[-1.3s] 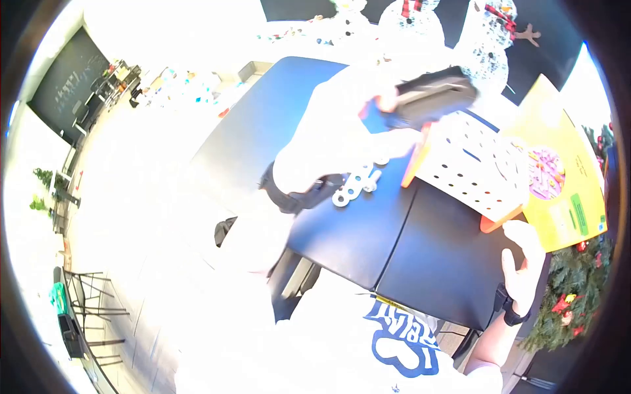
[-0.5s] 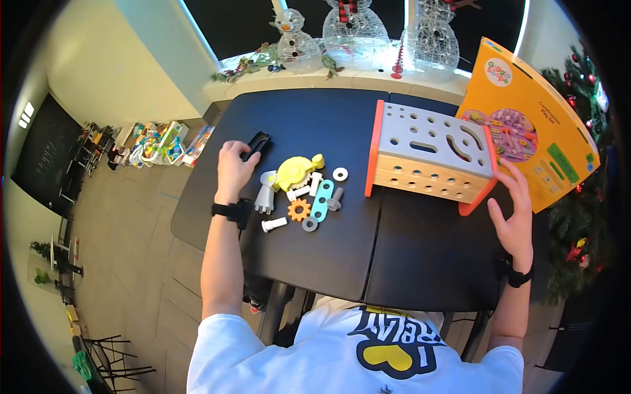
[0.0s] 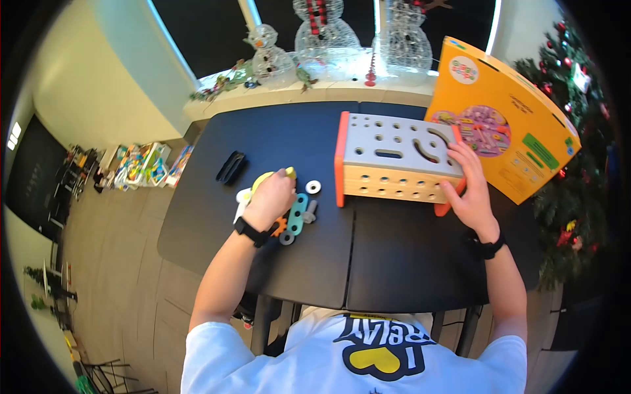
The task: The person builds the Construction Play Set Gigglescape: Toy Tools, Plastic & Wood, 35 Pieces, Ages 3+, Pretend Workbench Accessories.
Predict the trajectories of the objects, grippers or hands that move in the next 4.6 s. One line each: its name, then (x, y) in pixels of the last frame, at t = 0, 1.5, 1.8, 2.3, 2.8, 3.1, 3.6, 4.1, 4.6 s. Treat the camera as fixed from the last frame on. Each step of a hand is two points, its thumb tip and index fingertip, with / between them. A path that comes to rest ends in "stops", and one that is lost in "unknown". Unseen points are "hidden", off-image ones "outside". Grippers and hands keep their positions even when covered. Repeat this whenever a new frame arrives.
wooden toy workbench with orange ends: (399, 161) (433, 177) (434, 178) (439, 180) (439, 182) (436, 180) (439, 182) (443, 185) (444, 184)
left hand: (293, 195)/(288, 191) (459, 172)/(454, 160) (462, 169)/(463, 162) (465, 171)/(471, 163) (459, 174)/(466, 168) (460, 171)/(471, 164) (466, 180)/(475, 171) (461, 186)/(476, 171) (463, 193)/(479, 180)
right hand: (445, 182)/(450, 154) (444, 196)/(457, 151) stops

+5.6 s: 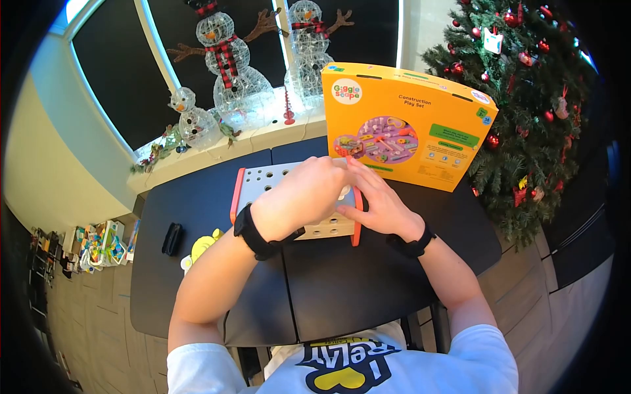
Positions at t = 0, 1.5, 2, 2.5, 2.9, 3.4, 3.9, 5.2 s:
white toy bolt: (343, 192) hidden hidden hidden hidden hidden hidden (351, 204)
left hand: (347, 199)/(352, 180) (345, 206)/(343, 189) (345, 207)/(341, 189) (345, 205)/(340, 190) (337, 206)/(342, 188) (340, 206)/(345, 190) (347, 204)/(346, 191) (352, 209)/(354, 202)
right hand: (339, 211)/(344, 171) (341, 215)/(345, 172) (342, 217)/(345, 173) (343, 216)/(346, 173) (343, 217)/(347, 174) stops

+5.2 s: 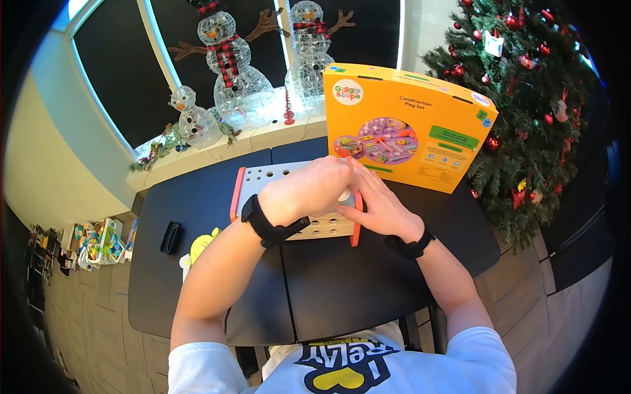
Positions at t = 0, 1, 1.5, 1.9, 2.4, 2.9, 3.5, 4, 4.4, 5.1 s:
wooden toy workbench with orange ends: (297, 201) (297, 202) (297, 204) (297, 204) (298, 204) (297, 205) (301, 208) (294, 208) (287, 214) (286, 222)
white toy bolt: (344, 195) hidden hidden hidden (348, 200) (343, 204) (338, 208) stops
gray toy bolt: hidden hidden hidden hidden hidden hidden hidden (236, 276) (234, 280) (285, 266)
left hand: (344, 199)/(346, 192) (343, 195)/(340, 188) (350, 187)/(347, 183) (348, 197)/(341, 193) (351, 192)/(350, 190) (343, 203)/(340, 197) (310, 228)/(317, 199) (241, 225)/(248, 203) (234, 277)/(228, 265) (282, 276)/(280, 266)
right hand: (340, 211)/(345, 172) (341, 214)/(346, 171) (342, 214)/(345, 174) (342, 215)/(347, 172) (343, 218)/(345, 177) (342, 218)/(346, 175) (356, 240)/(348, 183) (348, 238)/(344, 187) (342, 243)/(337, 198) (337, 250)/(332, 206)

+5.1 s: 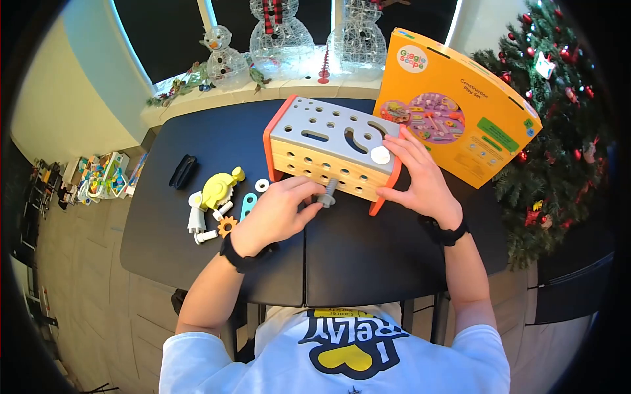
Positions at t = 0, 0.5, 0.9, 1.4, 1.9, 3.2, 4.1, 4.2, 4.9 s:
wooden toy workbench with orange ends: (335, 151) (335, 149) (334, 149) (331, 151) (327, 151) (334, 150) (349, 183) stops
gray toy bolt: (328, 194) (342, 181) stops
gray toy nut: (242, 236) (242, 236) (242, 236) (242, 236) (248, 236) (387, 197) (435, 160) (433, 156) (424, 150)
left hand: (319, 207)/(320, 195) (336, 188)/(330, 175) (338, 179)/(320, 175) (252, 230)/(246, 218) (239, 241)/(239, 237) (287, 159)/(276, 142) (286, 173)/(276, 149) (283, 167)/(275, 148) (285, 142)/(279, 160)
right hand: (381, 191)/(387, 144) (382, 192)/(387, 143) (386, 192)/(387, 146) (386, 191)/(385, 145) (371, 203)/(366, 176) (391, 198)/(390, 196) (444, 160)/(431, 156) (443, 154)/(429, 149) (430, 149)/(423, 149)

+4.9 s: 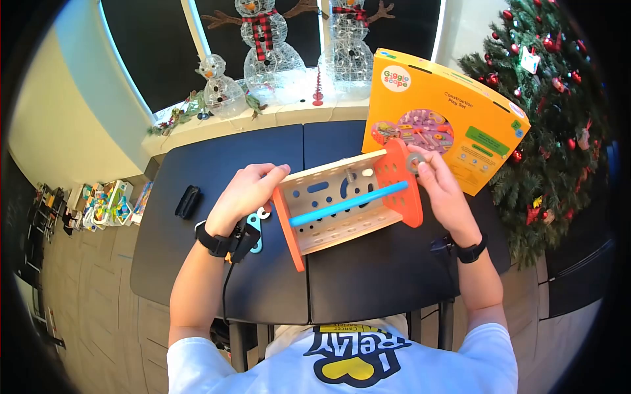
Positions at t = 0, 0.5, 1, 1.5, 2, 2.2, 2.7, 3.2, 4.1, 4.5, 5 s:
wooden toy workbench with orange ends: (345, 204) (350, 203) (362, 217) (361, 216) (361, 216) (361, 216) (360, 216) (362, 216) stops
gray toy bolt: (351, 176) (351, 176) (351, 176) (351, 176) (336, 199) (335, 199) (338, 200) (341, 200) (346, 199) stops
gray toy nut: (416, 164) (398, 158) (396, 160) (372, 182) (352, 200) (351, 200) (353, 203) stops
left hand: (285, 168)/(281, 185) (285, 186)/(288, 209) (321, 242)/(312, 259) (317, 205)/(310, 209) (336, 199)/(328, 192) (334, 200)/(327, 192) (335, 200)/(328, 196) (340, 199)/(333, 199) stops
right hand: (420, 163)/(413, 163) (401, 160)/(396, 157) (401, 165)/(399, 157) (378, 205)/(374, 196) (357, 205)/(356, 198) (355, 205)/(353, 197) (355, 211)/(353, 195) (354, 209)/(361, 199) (359, 214)/(370, 212) (357, 209)/(365, 201) (359, 212)/(367, 206)

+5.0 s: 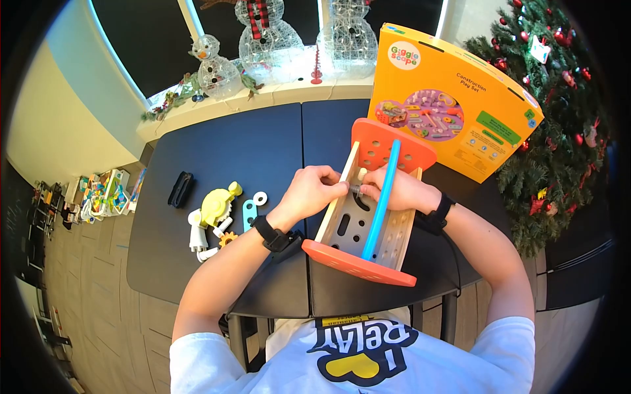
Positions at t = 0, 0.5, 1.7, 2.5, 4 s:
right hand: (362, 198)/(371, 192) (363, 202)/(369, 187) (368, 195)/(376, 190) (364, 200)/(373, 193) (360, 197)/(370, 208)

